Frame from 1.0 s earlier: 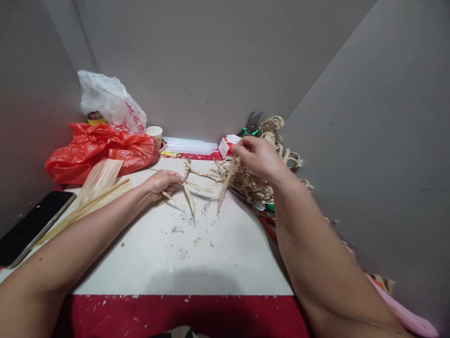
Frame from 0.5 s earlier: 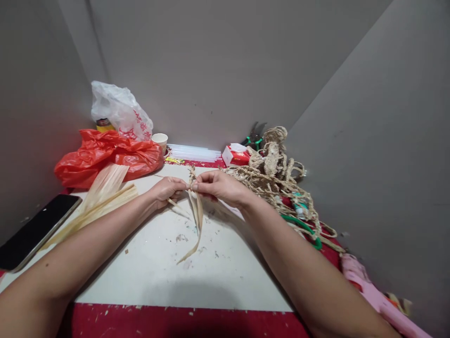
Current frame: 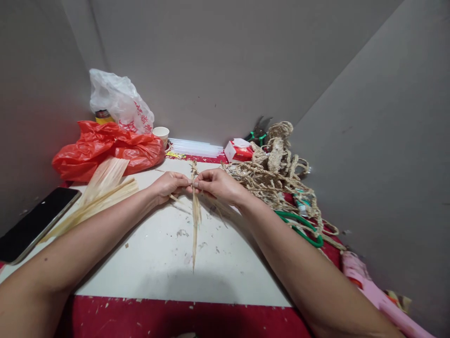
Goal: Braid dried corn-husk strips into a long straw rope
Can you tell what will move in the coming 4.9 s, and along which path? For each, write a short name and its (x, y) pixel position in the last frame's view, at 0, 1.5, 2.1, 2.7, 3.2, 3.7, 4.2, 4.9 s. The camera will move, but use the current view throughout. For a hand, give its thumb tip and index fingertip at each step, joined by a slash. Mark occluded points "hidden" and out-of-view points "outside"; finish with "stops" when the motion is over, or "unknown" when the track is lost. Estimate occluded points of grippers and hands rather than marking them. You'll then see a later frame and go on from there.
left hand: (194, 184)/(191, 186) (198, 180)/(190, 187) (198, 183)/(194, 190) (199, 184)/(194, 187) (195, 186)/(195, 185) (195, 186)/(198, 187) (186, 188)/(179, 193) (198, 200)/(191, 209)
right hand: (193, 185)/(196, 189) (200, 178)/(202, 179) (197, 192)/(205, 198) (187, 204)/(194, 214) (187, 178)/(196, 189) (191, 181)/(197, 192) (189, 186)/(190, 193) (190, 188)/(197, 190)

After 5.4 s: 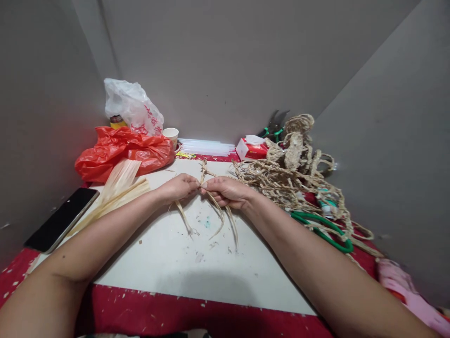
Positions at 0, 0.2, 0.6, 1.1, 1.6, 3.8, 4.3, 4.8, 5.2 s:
wide dried corn husk: (114, 203) (114, 203) (114, 203) (114, 203) (114, 203) (104, 167) (201, 241) (208, 238) (214, 228)
right hand: (201, 190)/(205, 193) (201, 190)/(205, 196) (204, 192)/(210, 197) (199, 189)/(203, 196) (199, 196)/(202, 203) (147, 150)/(155, 158) (204, 202)/(206, 198) (199, 199)/(206, 203) (211, 191)/(217, 195)

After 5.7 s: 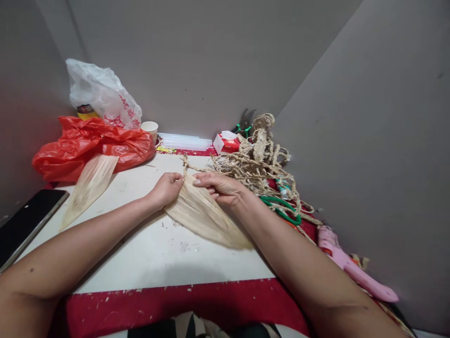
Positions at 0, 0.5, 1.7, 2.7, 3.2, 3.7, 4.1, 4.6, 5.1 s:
braided corn-husk rope: (185, 166) (183, 166) (183, 166) (180, 166) (179, 167) (177, 188) (183, 167) stops
wide dried corn husk: (202, 214) (211, 228) (203, 237) (212, 229) (218, 223) (105, 182) stops
long thin corn-husk strip: hidden hidden hidden outside (338, 182) (261, 220) (222, 239) stops
right hand: (195, 186)/(194, 184) (190, 196)/(192, 192) (186, 195)/(190, 199) outside (197, 202)/(218, 200) (127, 141)/(130, 154) (192, 181)/(192, 184) (180, 179)/(190, 192) (181, 179)/(190, 187)

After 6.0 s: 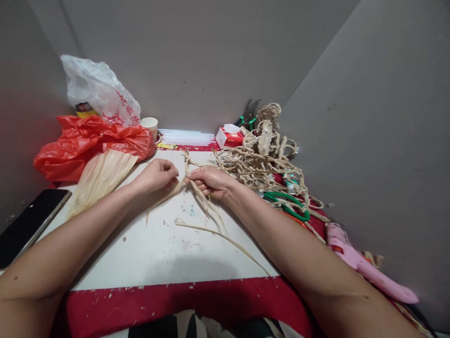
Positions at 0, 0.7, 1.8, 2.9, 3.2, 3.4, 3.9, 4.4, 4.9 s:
left hand: (180, 171)/(177, 177) (187, 182)/(181, 186) (187, 178)/(189, 184) (190, 178)/(187, 186) (189, 178)/(182, 183) (190, 177)/(188, 182) (192, 175)/(185, 182) (181, 183)/(177, 190) (190, 197)/(183, 203)
right hand: (187, 178)/(188, 181) (185, 178)/(192, 183) (185, 177)/(190, 184) (190, 180)/(190, 190) (186, 192)/(187, 199) (181, 221)/(196, 229) (181, 174)/(189, 187) (184, 179)/(188, 185) (186, 181)/(193, 181)

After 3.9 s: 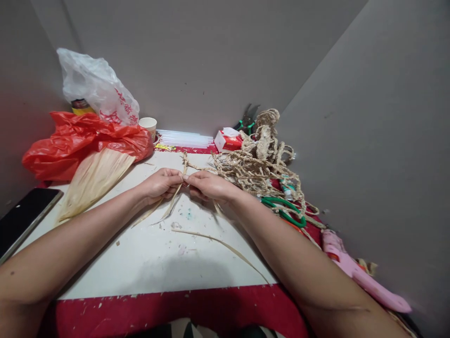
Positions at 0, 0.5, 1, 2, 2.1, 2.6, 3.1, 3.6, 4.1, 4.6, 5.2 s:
left hand: (190, 179)/(183, 185) (179, 185)/(175, 193) (188, 200)/(180, 207) (189, 187)/(185, 193) (188, 186)/(184, 191) (189, 184)/(179, 190) (192, 182)/(186, 186) (194, 186)/(187, 190) (172, 179)/(168, 184) (192, 255)/(200, 249) (211, 235)/(199, 232)
right hand: (180, 177)/(187, 191) (182, 182)/(186, 189) (184, 184)/(191, 185) (186, 189)/(189, 196) (189, 189)/(193, 196) (187, 197)/(189, 204) (188, 171)/(195, 186) (185, 179)/(192, 186) (193, 178)/(203, 178) (199, 169)/(208, 169) (197, 173)/(206, 172)

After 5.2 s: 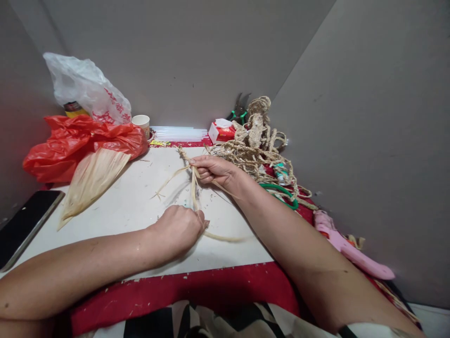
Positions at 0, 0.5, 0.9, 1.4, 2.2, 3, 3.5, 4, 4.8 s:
braided corn-husk rope: (184, 159) (184, 158) (185, 159) (185, 158) (182, 159) (181, 157) (180, 158) (180, 158) (175, 161)
long thin corn-husk strip: (214, 237) (218, 245) (213, 258) (195, 241) (136, 218) (159, 219) (147, 222) (172, 217) (171, 223)
left hand: (205, 222)/(195, 222) (197, 224)/(194, 219) (190, 238)/(196, 234) (196, 218)/(186, 214) (162, 183)/(167, 178) (181, 176)/(179, 181) (176, 181)/(178, 185) unknown
right hand: (189, 166)/(199, 164) (190, 165)/(199, 164) (190, 165)/(199, 165) (190, 164)/(200, 164) (188, 167)/(198, 167) (186, 165)/(193, 168) (184, 166)/(193, 170) (181, 169)/(192, 172) (171, 177)/(176, 181)

